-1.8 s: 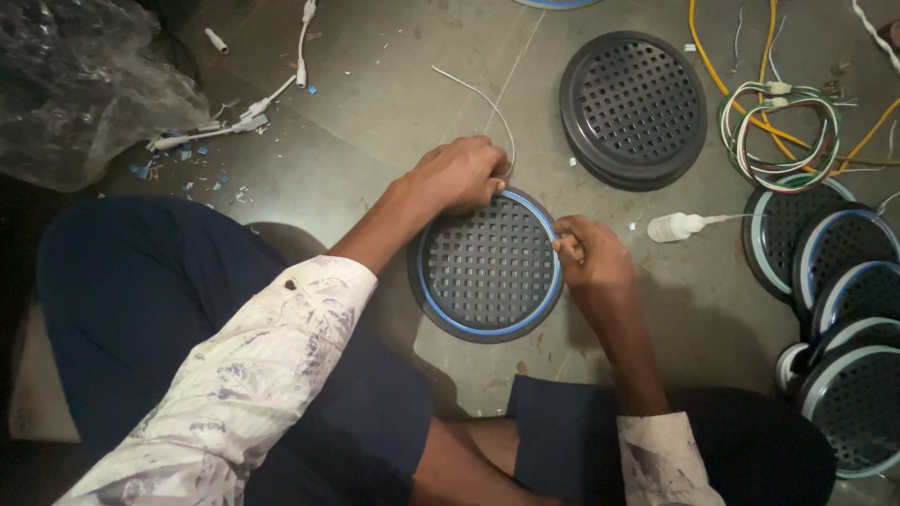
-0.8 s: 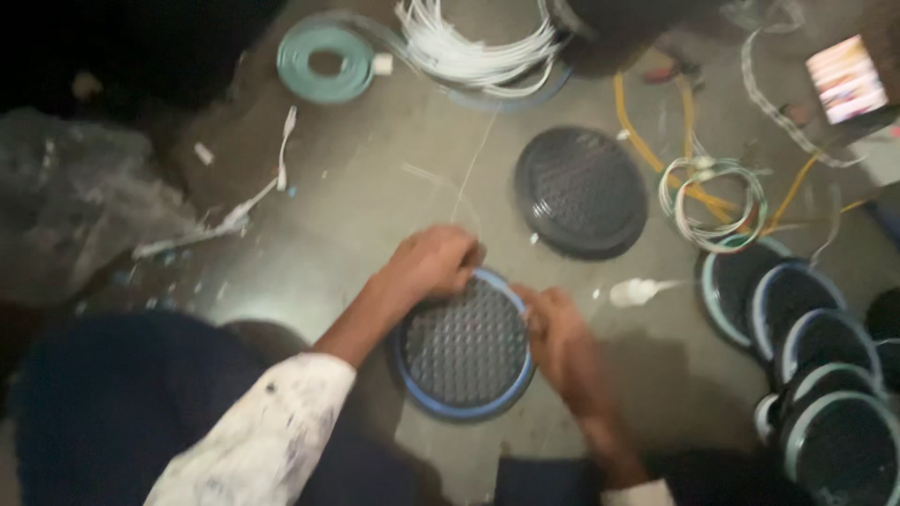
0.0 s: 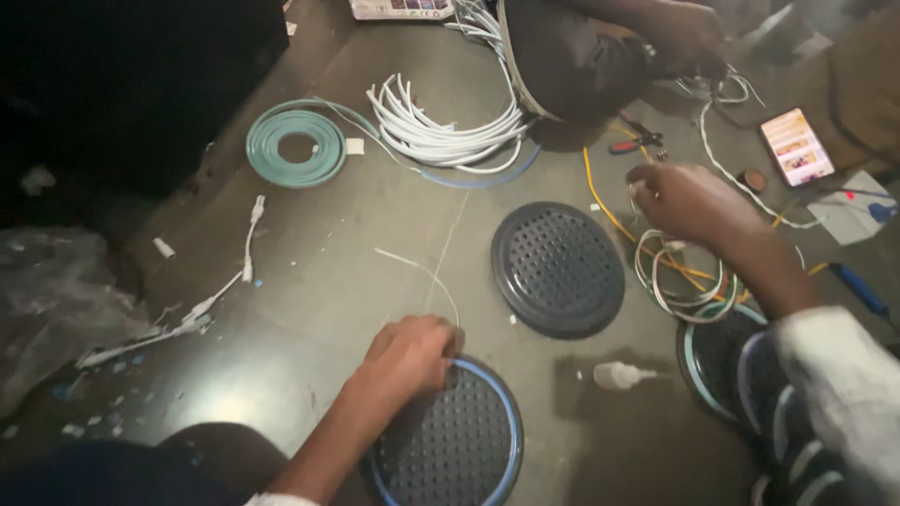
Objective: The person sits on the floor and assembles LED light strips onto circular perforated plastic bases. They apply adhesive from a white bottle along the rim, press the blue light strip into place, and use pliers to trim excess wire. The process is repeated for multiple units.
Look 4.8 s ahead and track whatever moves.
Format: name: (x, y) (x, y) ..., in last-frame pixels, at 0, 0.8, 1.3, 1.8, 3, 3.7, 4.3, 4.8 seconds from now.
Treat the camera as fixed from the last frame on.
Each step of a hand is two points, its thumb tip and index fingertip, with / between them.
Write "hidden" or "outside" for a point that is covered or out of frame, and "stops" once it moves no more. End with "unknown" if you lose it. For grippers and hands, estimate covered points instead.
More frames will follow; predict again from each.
black perforated round base: (446, 436) (442, 417) (440, 420) (454, 439) (441, 420) stops
blue LED strip with lead wire: (495, 495) (506, 402) (507, 432) outside outside stops
red and blue handled pliers: (637, 138) (629, 122) (630, 129) (872, 200) (512, 396) (566, 388) (538, 369) (517, 363)
left hand: (443, 363)/(447, 352) (439, 349)/(438, 343) (440, 347)/(439, 340) (451, 357)/(455, 346) (477, 332)/(471, 331) (481, 324)/(476, 325) (482, 330)/(492, 321) (493, 327)/(498, 321)
right hand: (638, 189)/(634, 177) (623, 142)/(640, 132) (645, 113)/(652, 115) outside/(876, 230) (516, 388)/(498, 379) (565, 385)/(550, 368) (540, 374)/(544, 347) (530, 371)/(527, 345)

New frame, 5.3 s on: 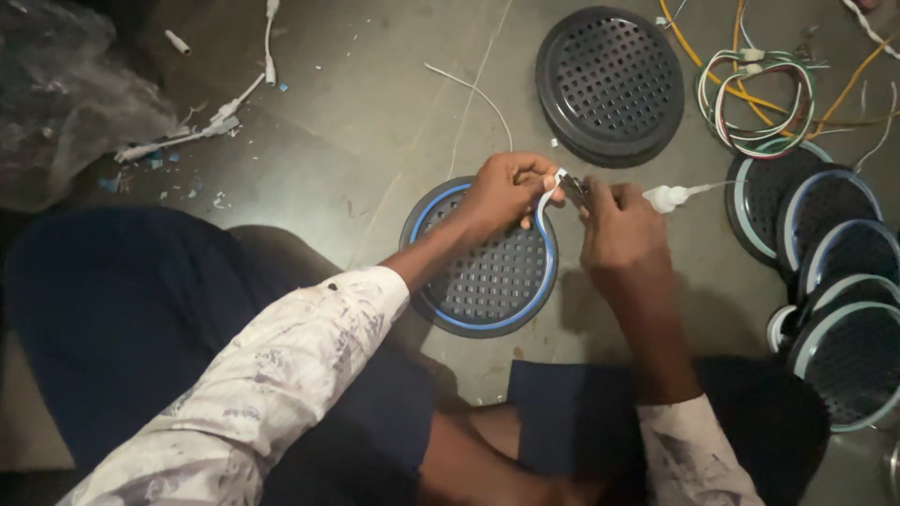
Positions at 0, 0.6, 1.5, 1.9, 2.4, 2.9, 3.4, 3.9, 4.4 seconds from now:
red and blue handled pliers: (575, 191) (576, 199) (581, 204) (581, 208) (578, 208) (580, 214) (582, 218) (581, 208) (601, 92)
left hand: (553, 177)/(562, 182) (556, 185)/(563, 187) (562, 194)/(565, 198) (561, 190)/(565, 195) (561, 192)/(562, 198) (562, 195)/(563, 202) (561, 191)/(562, 199) (558, 188)/(558, 197) (542, 176)/(551, 175)
right hand: (584, 210)/(587, 180) (582, 217)/(585, 186) (579, 225)/(588, 199) (575, 227)/(593, 216) (574, 226)/(592, 213) (575, 222)/(585, 206) (565, 222)/(590, 223) (572, 214)/(586, 228) (587, 129)/(600, 96)

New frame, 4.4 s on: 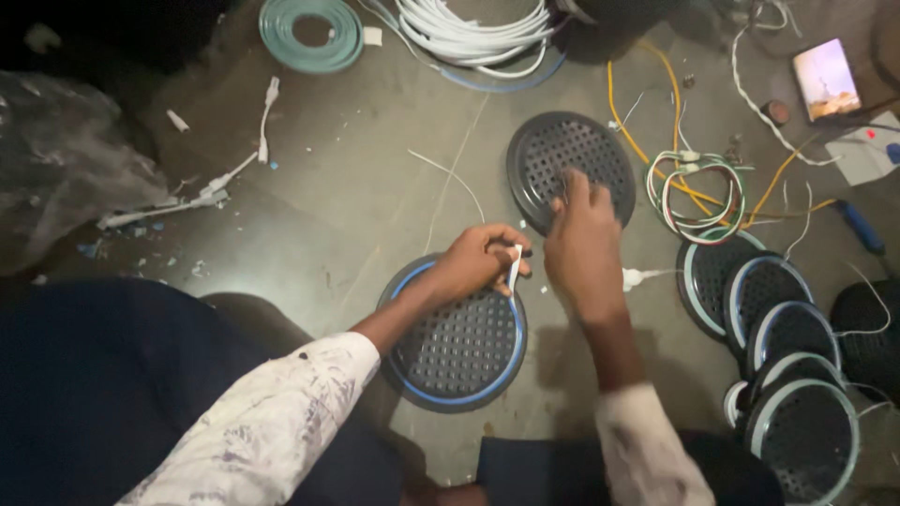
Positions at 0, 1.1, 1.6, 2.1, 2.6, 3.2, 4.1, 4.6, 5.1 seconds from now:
black perforated round base: (453, 335) (481, 321) stops
blue LED strip with lead wire: (453, 402) (473, 386) (468, 392) (469, 398) (471, 397) (472, 394) stops
red and blue handled pliers: (568, 183) (623, 161) stops
left hand: (521, 248)/(529, 247) (438, 264)/(424, 249) (470, 249)/(463, 232) (500, 250)/(494, 241) (491, 257)/(505, 241) (489, 245)/(499, 239) (460, 256)/(470, 247) (470, 247)/(481, 237) (471, 247)/(480, 241)
right hand: (560, 208)/(569, 180) (534, 285)/(536, 269) (549, 292)/(541, 287) (532, 291)/(538, 288) (532, 283)/(539, 283) (537, 299)/(541, 286) (539, 298)/(535, 272) stops

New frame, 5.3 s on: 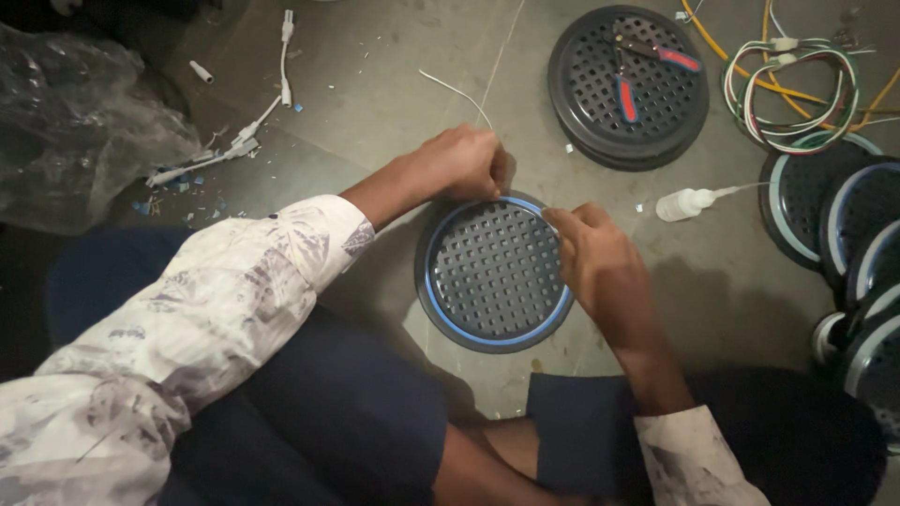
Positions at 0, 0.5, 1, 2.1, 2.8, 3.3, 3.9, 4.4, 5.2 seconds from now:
white glue bottle: (685, 204) (685, 204) (685, 204) (677, 208) (597, 242) (575, 231) (573, 228) (609, 252) (615, 258)
left hand: (490, 194)/(497, 184) (490, 198)/(501, 194) (496, 203)/(516, 200) (488, 198)/(518, 197) (479, 209)/(512, 199) stops
right hand: (563, 242)/(548, 216) (564, 245)/(538, 210) (569, 240)/(537, 208) (655, 215)/(663, 189) (589, 251)/(603, 225) (575, 244)/(586, 216) (575, 243)/(585, 217) (595, 260)/(610, 235) (600, 264)/(616, 241)

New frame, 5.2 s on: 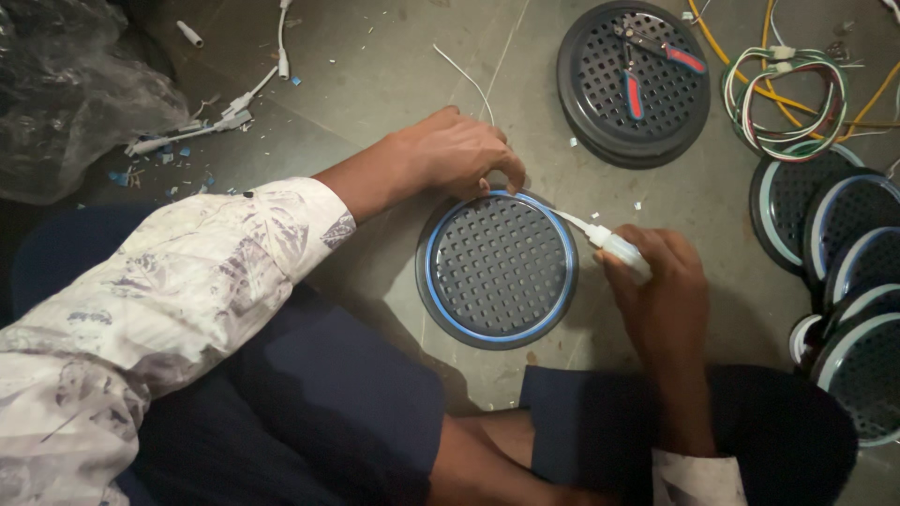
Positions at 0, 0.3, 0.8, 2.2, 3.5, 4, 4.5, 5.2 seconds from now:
black perforated round base: (498, 268) (498, 268) (498, 267) (500, 268) (525, 252) (733, 225) outside outside
blue LED strip with lead wire: (498, 339) (498, 339) (498, 337) (494, 339) (493, 313) (650, 312) outside outside
white glue bottle: (619, 249) (618, 245) (644, 244) (659, 190) (658, 172) stops
left hand: (480, 195)/(515, 187) (480, 195)/(517, 185) (480, 193)/(513, 185) (478, 190)/(513, 186) (488, 214)/(444, 216) (466, 60)/(487, 166) (485, 105)/(485, 168) (476, 136)/(467, 166)
right hand: (602, 255)/(620, 233) (603, 254)/(619, 231) (622, 250)/(641, 232) (639, 196)/(664, 187) (544, 262)/(588, 261) (711, 267)/(792, 249) outside outside

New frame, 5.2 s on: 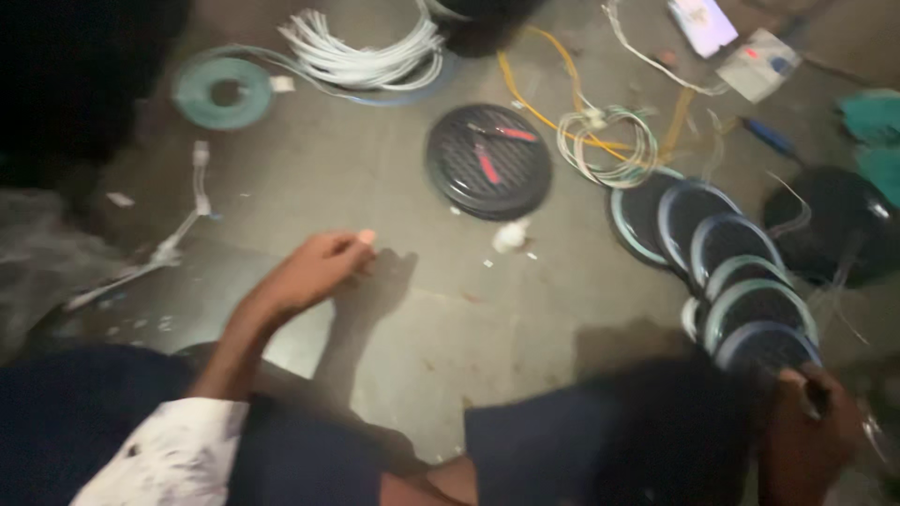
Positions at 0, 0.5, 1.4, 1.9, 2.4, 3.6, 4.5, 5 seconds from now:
black perforated round base: (768, 363) (769, 420) stops
blue LED strip with lead wire: (768, 329) (771, 375) stops
red and blue handled pliers: (491, 143) (491, 143) (498, 146) (566, 195) stops
black perforated round base: (488, 159) (488, 159) (488, 159) (507, 170) (473, 161) (339, 288) stops
blue LED strip with lead wire: (408, 98) (408, 98) (408, 98) (408, 98) (408, 98) (421, 88) (395, 222) (384, 249)
left hand: (367, 239)/(370, 261) (386, 259)/(378, 258) (492, 181)/(484, 172) (505, 161)/(487, 148) (438, 156)/(413, 160) (389, 134)/(390, 130) (273, 266)/(258, 289) (296, 284)/(291, 254)
right hand: (787, 380)/(804, 378) (497, 290)/(512, 307) (487, 314)/(526, 260) (494, 303)/(531, 260) (496, 310)/(524, 265) (504, 329)/(532, 275) (429, 317)/(435, 290) (397, 270)/(386, 242)

